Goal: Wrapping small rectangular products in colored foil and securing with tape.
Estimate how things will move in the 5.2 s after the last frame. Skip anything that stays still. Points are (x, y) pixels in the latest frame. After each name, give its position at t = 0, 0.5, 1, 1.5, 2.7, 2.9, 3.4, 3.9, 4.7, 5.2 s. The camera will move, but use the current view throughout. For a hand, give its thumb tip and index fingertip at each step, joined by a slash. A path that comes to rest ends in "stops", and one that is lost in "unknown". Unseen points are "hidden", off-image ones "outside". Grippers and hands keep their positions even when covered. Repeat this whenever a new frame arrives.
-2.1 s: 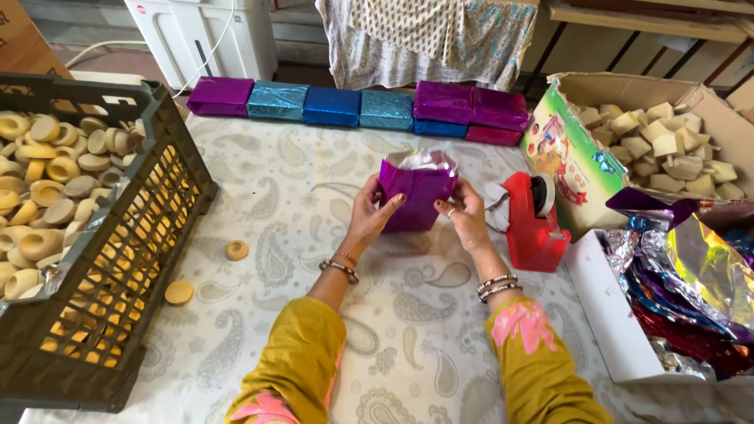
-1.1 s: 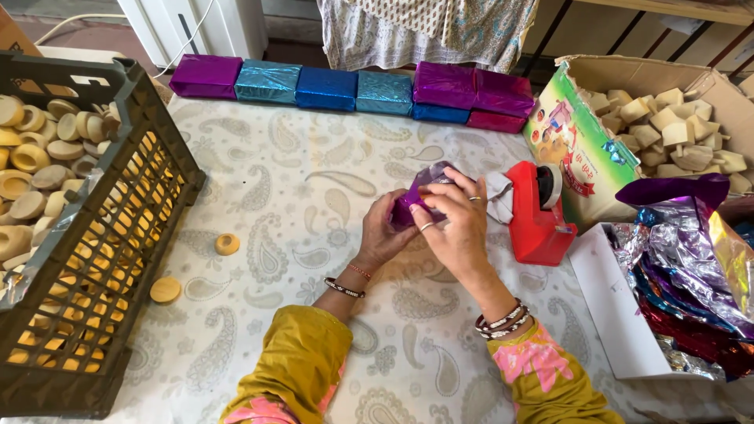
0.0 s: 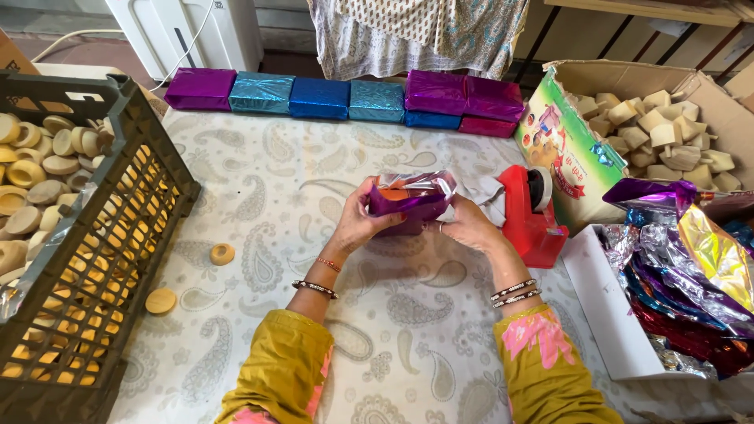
small box being wrapped in purple foil: (411, 204) (409, 205) (401, 212) (403, 216) (413, 232) (409, 211) stops
left hand: (405, 219)/(399, 185) (391, 187)/(375, 162) (369, 209)/(369, 189) (392, 198)/(388, 173) (411, 214)/(421, 211) (392, 186)/(391, 165) (393, 217)/(374, 185) (388, 211)/(368, 193) (392, 210)/(383, 193) (397, 210)/(390, 198)

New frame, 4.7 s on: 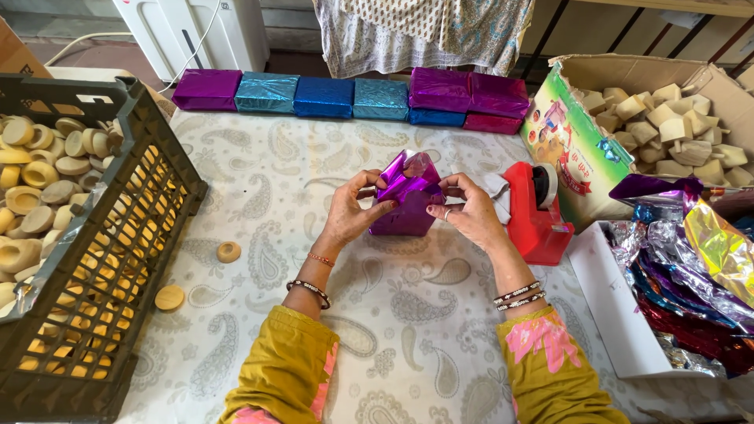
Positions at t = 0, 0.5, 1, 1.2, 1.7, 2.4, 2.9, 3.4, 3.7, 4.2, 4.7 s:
left hand: (395, 205)/(385, 188) (399, 205)/(392, 193) (404, 202)/(383, 171) (399, 200)/(377, 158) (395, 206)/(366, 182) (399, 209)/(392, 194) (403, 212)/(396, 195) (408, 205)/(384, 184) (403, 208)/(395, 197) stops
right hand: (430, 209)/(438, 189) (427, 210)/(433, 193) (420, 209)/(430, 192) (420, 210)/(434, 180) (425, 212)/(443, 177) (423, 213)/(433, 189) (419, 212)/(428, 198) (419, 206)/(431, 196) (418, 207)/(427, 197) (418, 208)/(423, 201) (417, 208)/(422, 201)

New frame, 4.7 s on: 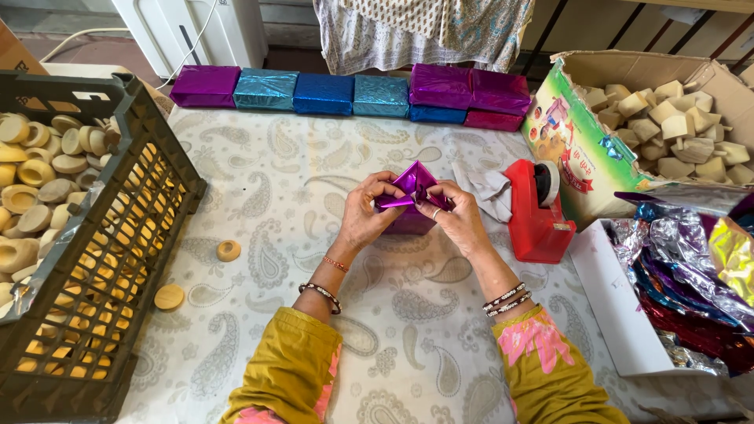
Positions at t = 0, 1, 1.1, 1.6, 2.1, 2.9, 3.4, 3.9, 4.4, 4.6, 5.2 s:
left hand: (403, 208)/(401, 198) (403, 198)/(383, 170) (403, 200)/(382, 163) (403, 201)/(400, 189) (403, 201)/(402, 189) (403, 201)/(401, 192) (403, 201)/(401, 193) (404, 200)/(401, 193) (406, 203)/(406, 196) stops
right hand: (418, 206)/(423, 199) (418, 207)/(421, 200) (420, 207)/(422, 200) (438, 199)/(421, 195) (430, 204)/(424, 193) (437, 201)/(429, 187) (456, 201)/(447, 195) (426, 204)/(418, 197) (425, 204)/(434, 168) (426, 205)/(423, 190) (426, 205)/(424, 197)

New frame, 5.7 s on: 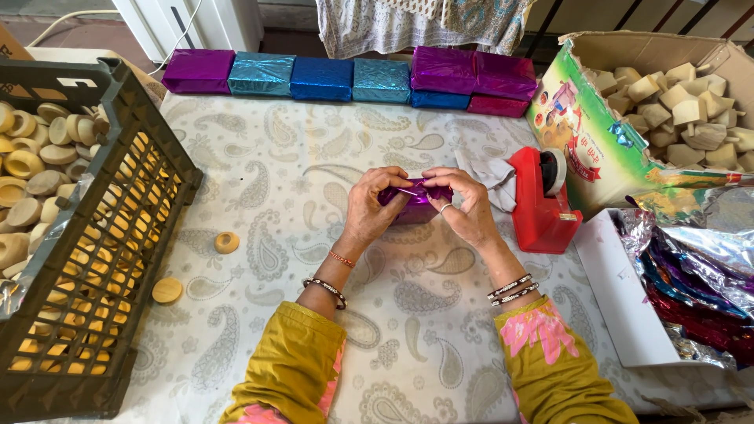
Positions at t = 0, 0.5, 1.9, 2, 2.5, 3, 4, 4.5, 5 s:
left hand: (407, 195)/(408, 185) (409, 193)/(404, 172) (407, 190)/(401, 165) (402, 193)/(411, 184) (403, 189)/(410, 182) (415, 208)/(411, 183) (409, 196)/(412, 189) (407, 196)/(412, 177) (407, 187)/(408, 179)

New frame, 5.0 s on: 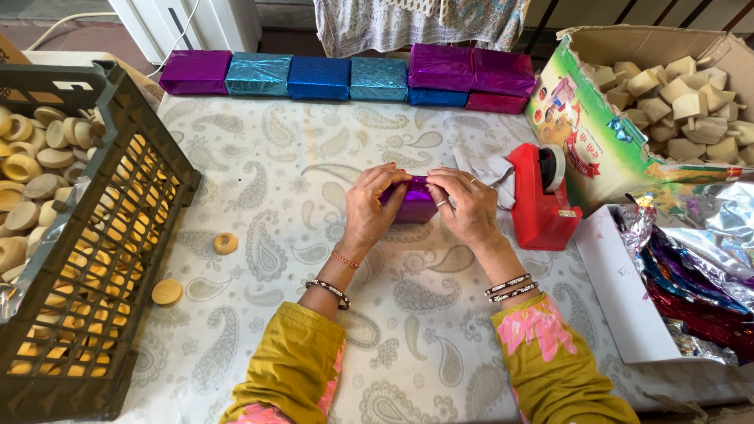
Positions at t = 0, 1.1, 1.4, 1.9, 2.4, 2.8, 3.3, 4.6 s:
small box being wrapped in purple foil: (413, 198) (413, 196) (412, 194) (412, 189) (410, 189) (410, 189) (399, 189) (413, 181)
left hand: (404, 185)/(405, 177) (401, 192)/(404, 183) (415, 205)/(407, 186) (406, 197)/(404, 182) (400, 195)/(405, 179) (400, 195)/(405, 178) (403, 194)/(370, 155) (402, 188)/(403, 173)
right hand: (429, 185)/(433, 179) (430, 189)/(431, 185) (432, 189)/(433, 186) (427, 204)/(426, 184) (432, 193)/(427, 180) (427, 192)/(430, 163) (432, 198)/(415, 174) (599, 195)/(598, 192)

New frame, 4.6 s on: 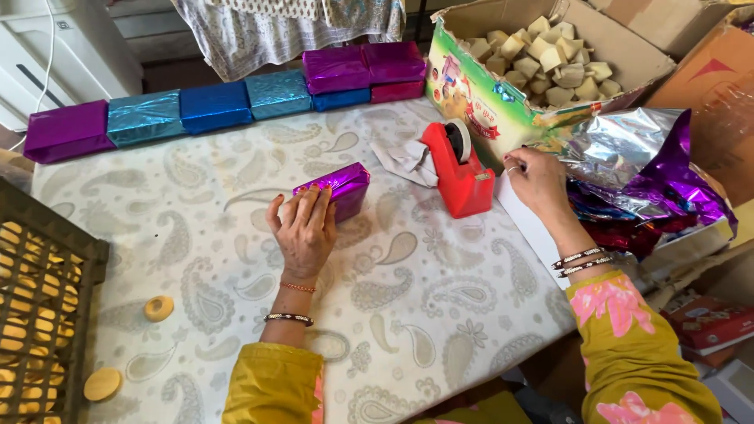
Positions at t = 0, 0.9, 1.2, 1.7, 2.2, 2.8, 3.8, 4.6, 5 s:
piece of clear tape: hidden (481, 165) (480, 169) (489, 176) (491, 183) (487, 186) (355, 185) stops
right hand: (507, 160)/(506, 157) (483, 161)/(483, 164) (485, 168)/(485, 164) (492, 182)/(499, 169) (500, 181)/(494, 184) (489, 186)/(485, 190) (359, 183)/(360, 189) (353, 187)/(363, 196) (360, 189)/(376, 201)

